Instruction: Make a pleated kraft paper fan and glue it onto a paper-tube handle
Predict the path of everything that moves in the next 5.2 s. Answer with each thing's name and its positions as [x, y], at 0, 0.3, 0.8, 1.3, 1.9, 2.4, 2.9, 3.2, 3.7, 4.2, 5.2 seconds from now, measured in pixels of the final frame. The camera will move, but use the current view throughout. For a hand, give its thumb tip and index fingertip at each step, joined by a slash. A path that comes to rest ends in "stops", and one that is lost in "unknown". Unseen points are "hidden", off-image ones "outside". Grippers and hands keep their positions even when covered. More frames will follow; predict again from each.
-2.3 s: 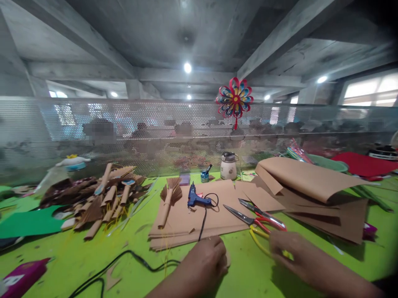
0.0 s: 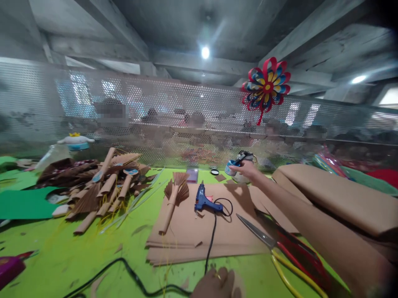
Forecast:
small jar of blue paint: [231, 169] [247, 197] [251, 210] [255, 212] stops
black pen with blue-painted tip: [238, 161] [258, 187] [262, 200] [269, 202] [273, 201] [271, 206] [285, 204] [273, 236] [269, 247] [266, 249] [265, 251]
left hand: [235, 293]/[235, 282] outside/[243, 296] outside outside/[256, 291] outside/[257, 291] outside outside outside outside/[245, 296] outside/[244, 294] outside/[244, 294]
right hand: [231, 166]/[232, 165] [246, 198]/[247, 194] [249, 211]/[249, 207] [260, 205]/[260, 205] [265, 197]/[265, 201] [265, 200]/[269, 208] [289, 195]/[288, 202] [276, 223]/[271, 227] [272, 245]/[273, 250] [271, 260]/[270, 260] [270, 263]/[269, 264]

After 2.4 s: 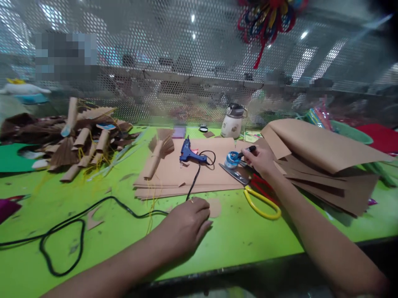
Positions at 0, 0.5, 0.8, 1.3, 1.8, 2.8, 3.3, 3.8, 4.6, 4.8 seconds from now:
black pen with blue-painted tip: [246, 152] [260, 148] [240, 174] [240, 187] [237, 192] stops
right hand: [243, 149]/[245, 157] [265, 141]/[262, 148] [245, 165]/[241, 168] [240, 182]/[240, 185] [237, 192]/[235, 192] [236, 194]/[234, 194] [237, 196]/[234, 196] stops

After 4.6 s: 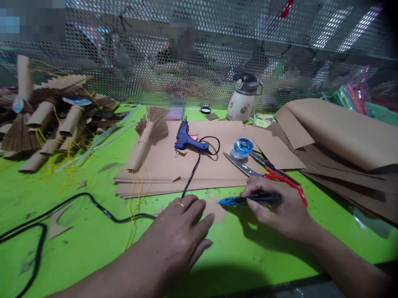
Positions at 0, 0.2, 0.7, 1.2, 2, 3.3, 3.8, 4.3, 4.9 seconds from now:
black pen with blue-painted tip: [249, 199] [248, 200] [250, 205] [250, 204] [249, 205] [256, 133] [258, 138] [269, 134] [271, 161]
left hand: [209, 238]/[214, 219] [209, 238]/[213, 221] [209, 238]/[213, 219] [209, 238]/[214, 220] [208, 239]/[213, 220] [204, 243]/[209, 229] [208, 242]/[209, 231] [204, 240]/[210, 226] [208, 242]/[211, 227]
right hand: [250, 201]/[247, 203] [250, 202]/[246, 202] [253, 210]/[246, 206] [253, 210]/[247, 207] [252, 210]/[246, 207] [247, 129]/[258, 141] [252, 133]/[254, 142] [273, 124]/[270, 133] [285, 147]/[278, 154]

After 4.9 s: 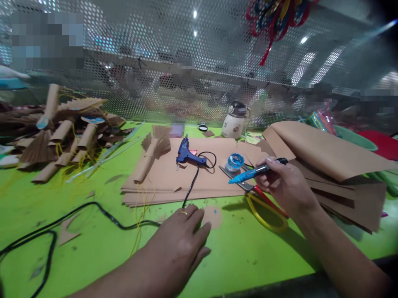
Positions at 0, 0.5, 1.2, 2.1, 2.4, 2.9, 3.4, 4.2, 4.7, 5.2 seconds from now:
black pen with blue-painted tip: [257, 171] [240, 195] [234, 202] [234, 204] [234, 205] [234, 203] [237, 197] [249, 153] [256, 152] [256, 154]
right hand: [266, 161]/[262, 166] [242, 192]/[239, 190] [236, 203]/[233, 202] [236, 205]/[232, 204] [236, 205]/[232, 204] [235, 203]/[232, 202] [241, 197]/[236, 194] [250, 149]/[253, 155] [263, 143]/[261, 148] [260, 150]/[256, 151]

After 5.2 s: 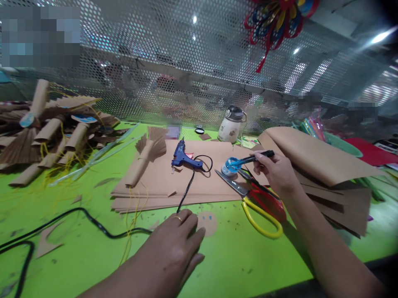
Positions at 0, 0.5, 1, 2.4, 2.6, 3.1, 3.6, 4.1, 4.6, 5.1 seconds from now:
black pen with blue-painted tip: [252, 159] [256, 168] [237, 205] [231, 214] stops
right hand: [256, 155]/[252, 156] [264, 163]/[259, 162] [245, 207]/[240, 201] [239, 221]/[232, 212] [239, 221]/[233, 213] [239, 220]/[232, 212] [239, 219]/[232, 212] [241, 216]/[235, 210] [239, 217]/[233, 211] [239, 219]/[233, 212]

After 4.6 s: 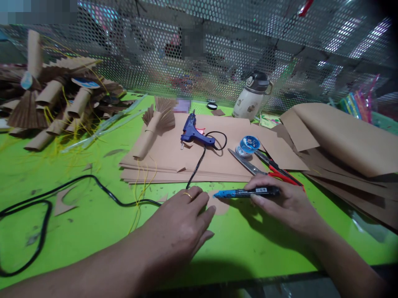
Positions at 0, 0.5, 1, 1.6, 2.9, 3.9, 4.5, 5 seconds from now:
black pen with blue-painted tip: [247, 193] [248, 194] [246, 194] [258, 181] [256, 182] [264, 132] [270, 128] [301, 133]
right hand: [255, 200]/[248, 192] [255, 201]/[249, 193] [254, 200]/[246, 192] [268, 182]/[261, 176] [266, 171]/[263, 179] [260, 127]/[262, 135] [265, 126]/[266, 130] [329, 116]/[315, 130]

